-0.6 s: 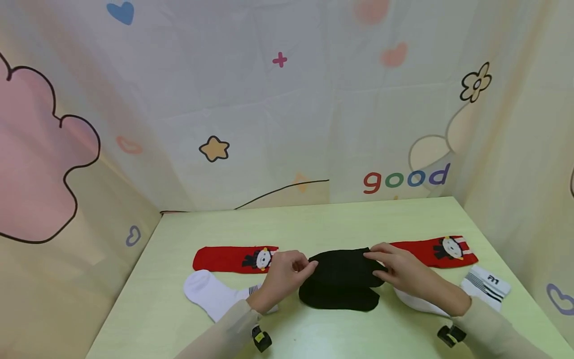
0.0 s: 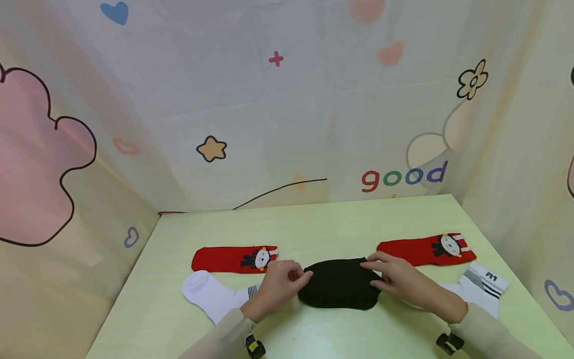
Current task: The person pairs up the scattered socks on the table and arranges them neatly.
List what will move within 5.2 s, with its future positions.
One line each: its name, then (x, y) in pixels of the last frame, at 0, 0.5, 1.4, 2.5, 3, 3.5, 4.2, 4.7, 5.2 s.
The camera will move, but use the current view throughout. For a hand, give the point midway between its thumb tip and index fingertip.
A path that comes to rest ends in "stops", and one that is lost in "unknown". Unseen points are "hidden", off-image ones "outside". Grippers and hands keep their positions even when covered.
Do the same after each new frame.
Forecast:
black ankle sock: (341, 277) (340, 284) (339, 289) (340, 289) (338, 289) (336, 289) (335, 289) (335, 286) (334, 276)
left hand: (311, 272) (310, 276) (310, 281) (311, 282) (315, 281) (318, 285) (315, 288) (316, 286) (317, 279)
right hand: (364, 269) (363, 275) (362, 281) (361, 280) (355, 283) (351, 287) (351, 291) (352, 288) (351, 279)

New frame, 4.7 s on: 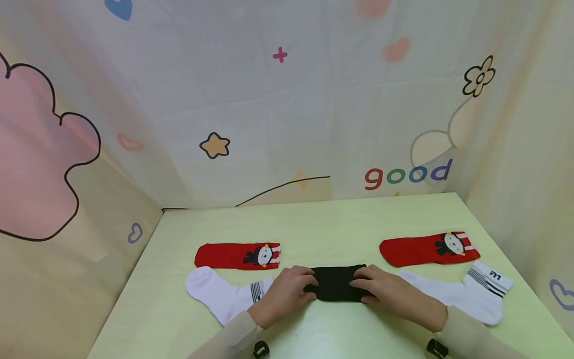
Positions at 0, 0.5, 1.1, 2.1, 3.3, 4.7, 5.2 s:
black ankle sock: (337, 283) (337, 276) (333, 262) (329, 241) (327, 226) (326, 220) (325, 221)
left hand: (318, 283) (319, 276) (317, 261) (312, 240) (310, 226) (309, 220) (312, 216)
right hand: (355, 286) (354, 277) (350, 263) (345, 242) (342, 226) (340, 221) (335, 214)

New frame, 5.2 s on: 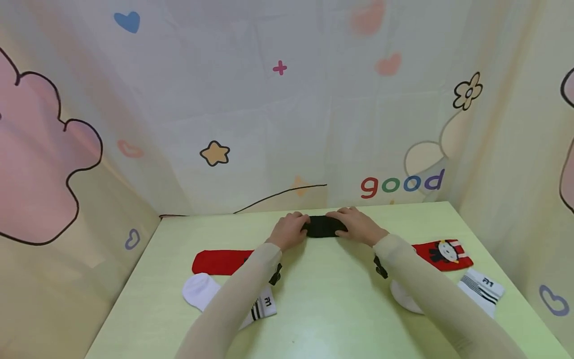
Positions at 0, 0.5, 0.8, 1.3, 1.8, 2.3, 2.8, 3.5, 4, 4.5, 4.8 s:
red cartoon sock: (230, 262) (230, 262) (230, 262) (230, 262) (230, 262) (230, 262) (230, 262) (230, 262) (217, 264) stops
left hand: (309, 223) (302, 223) (295, 225) (284, 229) (271, 233) (255, 236) (239, 242) (226, 249) (224, 254) stops
right hand: (332, 221) (325, 222) (318, 225) (308, 228) (296, 232) (283, 236) (271, 243) (259, 252) (259, 258) stops

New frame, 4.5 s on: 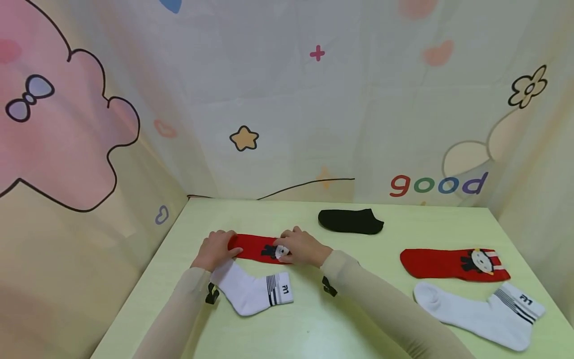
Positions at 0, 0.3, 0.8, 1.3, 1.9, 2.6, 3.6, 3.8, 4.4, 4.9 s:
red cartoon sock: (255, 248) (255, 248) (260, 248) (259, 248) (262, 250) (264, 250) (276, 242) (282, 242) (295, 244) (307, 245)
left hand: (245, 239) (245, 239) (246, 239) (245, 239) (234, 236) (231, 232) (227, 228) (229, 228) (236, 229) (246, 233)
right hand: (280, 247) (280, 248) (281, 248) (281, 248) (281, 244) (285, 243) (288, 234) (292, 234) (301, 236) (314, 238)

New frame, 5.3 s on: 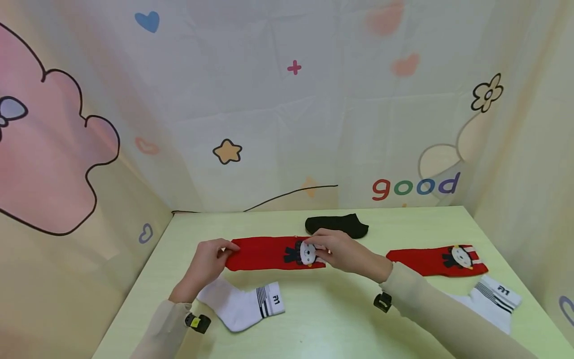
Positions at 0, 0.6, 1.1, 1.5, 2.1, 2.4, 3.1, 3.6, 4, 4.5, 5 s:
red cartoon sock: (274, 253) (288, 255) (301, 257) (312, 260) (327, 273) (331, 281) (339, 295) (343, 300) (344, 304) (344, 308) (345, 309)
left hand: (242, 246) (256, 247) (267, 248) (277, 252) (289, 264) (292, 270) (300, 283) (302, 286) (303, 288) (304, 293) (304, 296)
right hand: (311, 247) (326, 250) (340, 251) (350, 254) (364, 264) (367, 272) (374, 285) (377, 290) (378, 292) (379, 297) (379, 301)

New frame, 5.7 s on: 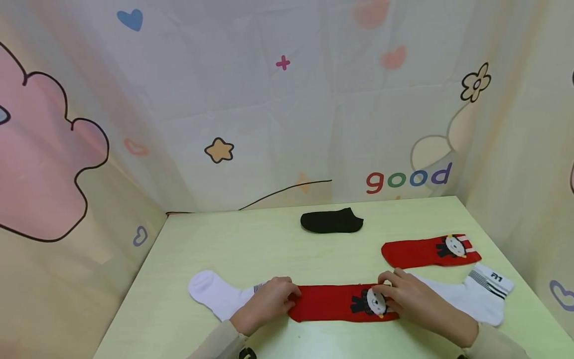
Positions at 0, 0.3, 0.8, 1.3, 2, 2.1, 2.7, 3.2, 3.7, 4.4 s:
left hand: (299, 291) (299, 290) (299, 292) (298, 292) (298, 292) (299, 292) (315, 273) (334, 251) (352, 239) (370, 234)
right hand: (375, 292) (375, 291) (376, 290) (376, 290) (376, 290) (376, 290) (382, 272) (393, 253) (402, 240) (411, 231)

